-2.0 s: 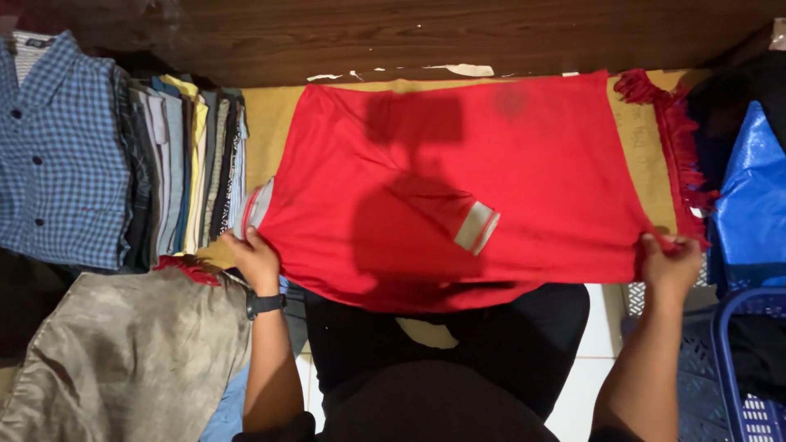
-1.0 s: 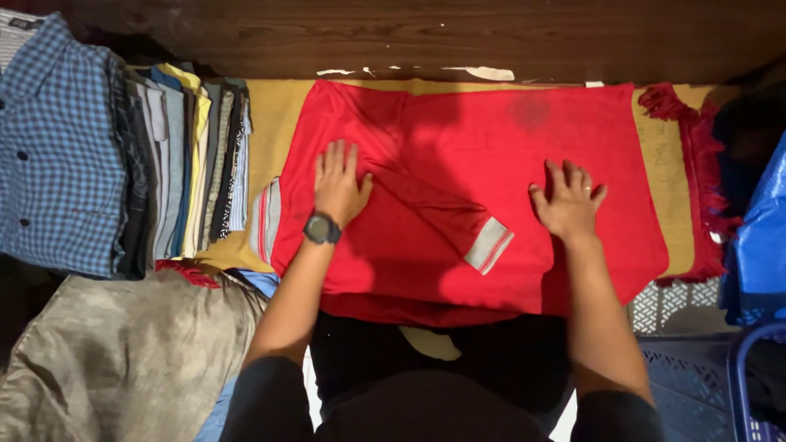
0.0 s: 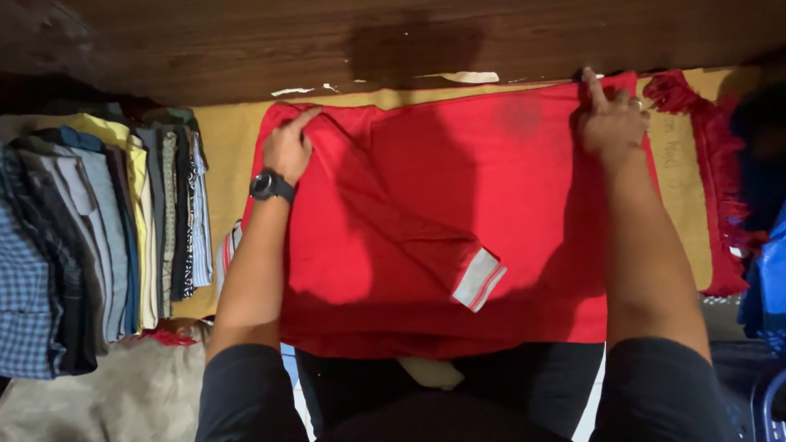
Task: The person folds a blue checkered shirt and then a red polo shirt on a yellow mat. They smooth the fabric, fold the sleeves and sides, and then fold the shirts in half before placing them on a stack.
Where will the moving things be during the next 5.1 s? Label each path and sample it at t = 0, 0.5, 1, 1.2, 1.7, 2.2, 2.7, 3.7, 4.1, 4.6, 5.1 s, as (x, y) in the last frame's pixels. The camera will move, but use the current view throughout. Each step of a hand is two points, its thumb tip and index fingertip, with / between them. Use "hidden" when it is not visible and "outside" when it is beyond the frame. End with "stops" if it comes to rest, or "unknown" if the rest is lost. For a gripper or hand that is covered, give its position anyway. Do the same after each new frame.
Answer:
red polo shirt: (454, 221) (461, 235) (463, 258) (467, 257) (468, 253) (473, 257) (469, 250) (466, 269) (468, 254) stops
left hand: (298, 138)/(319, 104) (296, 154)/(296, 142) (283, 245)/(281, 235) (333, 257)/(297, 241) (313, 188)/(293, 196) (282, 243)/(274, 238) (279, 175)/(240, 161) (269, 202)/(280, 186) (268, 190)/(271, 194) stops
right hand: (580, 109)/(591, 67) (622, 135)/(628, 117) (575, 230)/(579, 205) (464, 270)/(464, 233) (561, 218)/(572, 196) (574, 226)/(581, 201) (443, 290)/(441, 258) (659, 226)/(658, 173) (646, 209)/(649, 205) (660, 233)/(655, 232) (644, 211)/(670, 148)

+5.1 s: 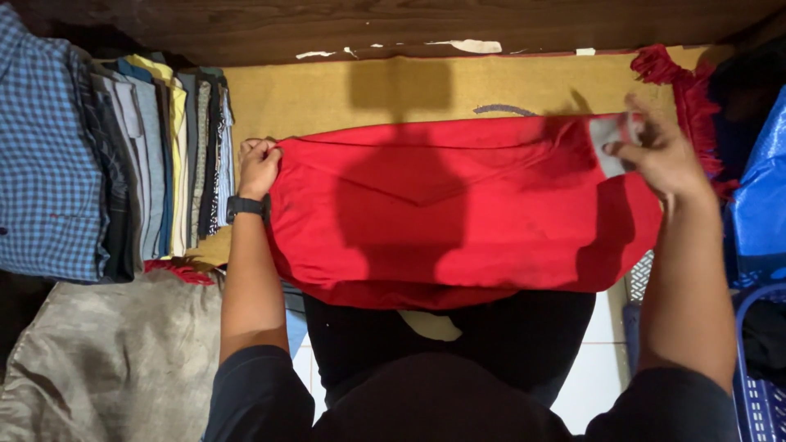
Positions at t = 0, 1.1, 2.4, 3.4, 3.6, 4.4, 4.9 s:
red polo shirt: (461, 209) (453, 206) (461, 185) (450, 175) (448, 180) (450, 164) (452, 154)
left hand: (277, 149)/(280, 153) (284, 146)/(274, 137) (271, 115)/(257, 115) (288, 210)/(272, 209) (275, 212)/(266, 214) (252, 191)/(243, 183) (371, 253)/(378, 241)
right hand: (613, 154)/(635, 99) (608, 156)/(614, 138) (662, 115)/(667, 118) (613, 190)/(631, 208) (618, 197)/(644, 203) (670, 183)/(676, 170) (599, 188)/(616, 173)

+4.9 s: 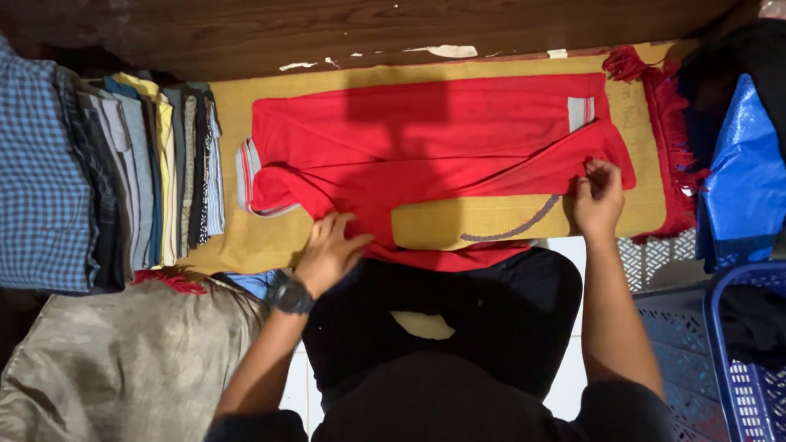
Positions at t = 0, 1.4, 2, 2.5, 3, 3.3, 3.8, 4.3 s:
red polo shirt: (436, 147) (439, 142) (444, 149) (442, 147) (435, 148) (427, 144) (414, 147) (431, 148)
left hand: (361, 249)/(367, 237) (249, 206)/(239, 202) (281, 217)/(272, 212) (285, 218)/(271, 212) (269, 196)/(257, 202) (280, 213)/(254, 185) (372, 208)/(359, 181) (383, 182)/(354, 157)
right hand: (582, 174)/(597, 159) (660, 172)/(673, 167) (609, 181)/(628, 162) (367, 172)/(361, 172) (353, 229)/(346, 223) (380, 70)/(370, 75) unknown

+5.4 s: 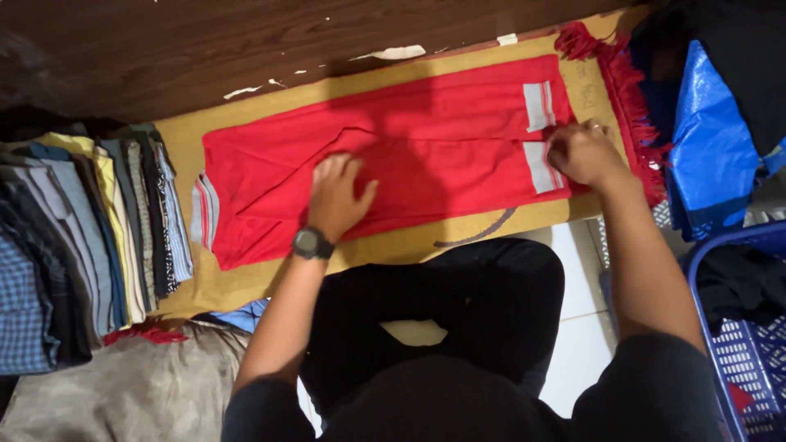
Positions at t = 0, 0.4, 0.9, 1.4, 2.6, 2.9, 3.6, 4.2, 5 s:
red polo shirt: (393, 157) (393, 154) (395, 154) (396, 158) (402, 159) (402, 159) (409, 159) (404, 164) (375, 170)
left hand: (373, 181)/(359, 163) (379, 173)/(371, 148) (351, 145)/(339, 125) (377, 199)/(374, 194) (384, 199)/(371, 205) (402, 205)/(392, 208) (414, 207)/(407, 187) (425, 213)/(413, 193) (419, 201)/(409, 170)
right hand: (549, 149)/(550, 136) (556, 120)/(577, 117) (536, 133)/(557, 126) (488, 185)/(490, 157) (537, 169)/(532, 154) (553, 139)/(553, 115) (525, 135)/(557, 124) (555, 116)/(600, 103) (501, 137)/(523, 108)

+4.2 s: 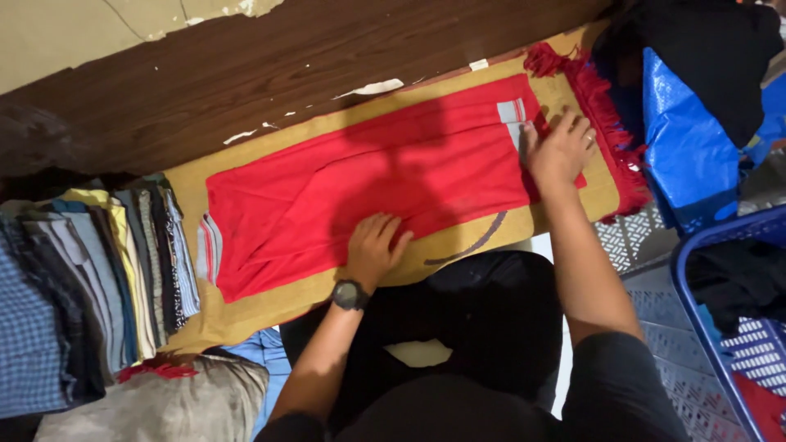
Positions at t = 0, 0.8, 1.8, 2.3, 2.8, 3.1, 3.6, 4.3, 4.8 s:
red polo shirt: (387, 187) (361, 195) (349, 193) (343, 199) (312, 201) (290, 217) (306, 210) (367, 196) (370, 194)
left hand: (410, 231)/(398, 213) (404, 220)/(392, 192) (403, 220)/(392, 192) (423, 183)/(412, 167) (329, 175)/(308, 165) (240, 217)/(229, 208) (255, 212)/(249, 208) (361, 216)/(325, 190) (376, 225)/(351, 194)
right hand: (525, 128)/(565, 111) (477, 152)/(495, 124) (455, 170)/(453, 140) (442, 159)/(457, 138) (413, 198)/(405, 180) (357, 200)/(374, 185) (339, 193)/(362, 180) (385, 194)/(391, 159) (367, 207)/(368, 172)

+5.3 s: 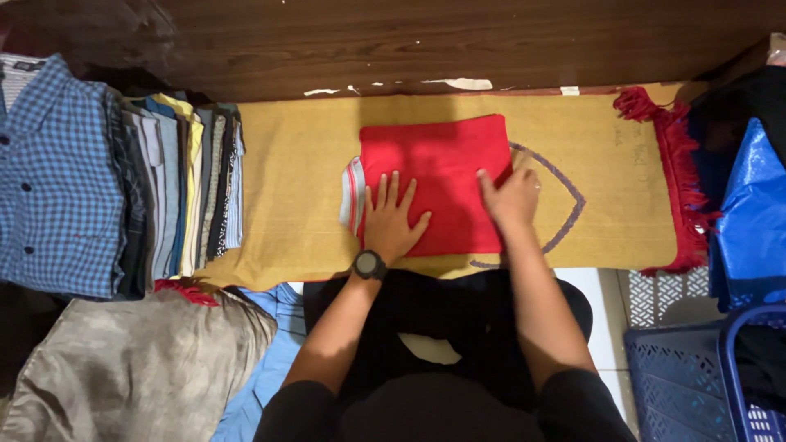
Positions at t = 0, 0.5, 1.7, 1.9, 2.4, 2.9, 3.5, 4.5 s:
left hand: (428, 211)/(415, 178) (404, 186)/(402, 180) (391, 182)/(376, 160) (423, 206)/(411, 180) (418, 202)/(409, 178) (382, 217)/(359, 194) (432, 181)/(414, 145) (404, 192)/(387, 167)
right hand: (478, 172)/(522, 150) (439, 196)/(438, 179) (459, 195)/(472, 168) (458, 197)/(471, 169) (467, 186)/(500, 178) (471, 217)/(503, 212) (444, 172)/(463, 142) (429, 188)/(450, 167)

